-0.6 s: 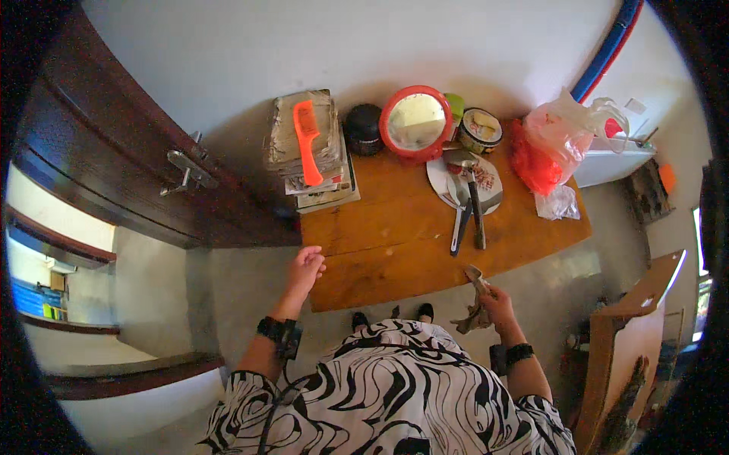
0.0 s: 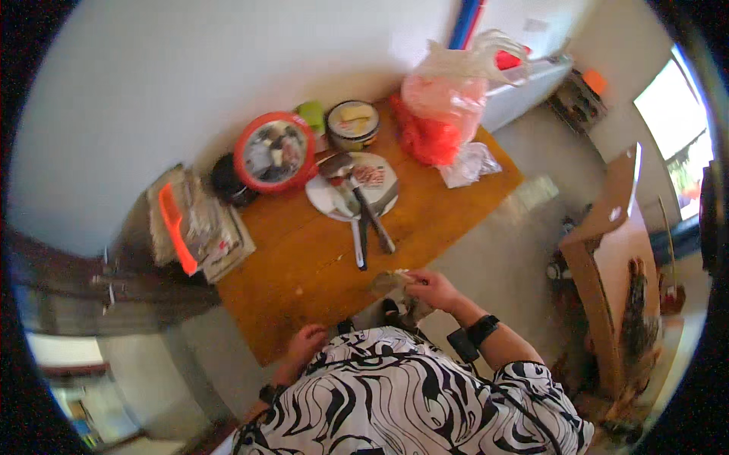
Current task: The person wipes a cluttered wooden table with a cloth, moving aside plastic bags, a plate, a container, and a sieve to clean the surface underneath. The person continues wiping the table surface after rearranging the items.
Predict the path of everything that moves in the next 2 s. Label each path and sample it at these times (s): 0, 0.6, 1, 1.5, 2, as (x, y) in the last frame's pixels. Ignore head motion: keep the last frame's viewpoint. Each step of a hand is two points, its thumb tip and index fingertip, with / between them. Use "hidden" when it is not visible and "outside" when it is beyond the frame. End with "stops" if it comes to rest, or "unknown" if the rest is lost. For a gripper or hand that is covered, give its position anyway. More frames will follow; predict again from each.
beige wiping cloth: (394, 286) (473, 207) (499, 164) (542, 184) (566, 160)
left hand: (322, 334)/(322, 326) (386, 295)/(384, 292) (427, 275)/(422, 272) (514, 188)/(505, 186) (566, 164)/(561, 164)
right hand: (408, 288)/(403, 276) (475, 220)/(471, 213) (501, 175)/(497, 169) (551, 173)/(544, 171) (576, 165)/(566, 155)

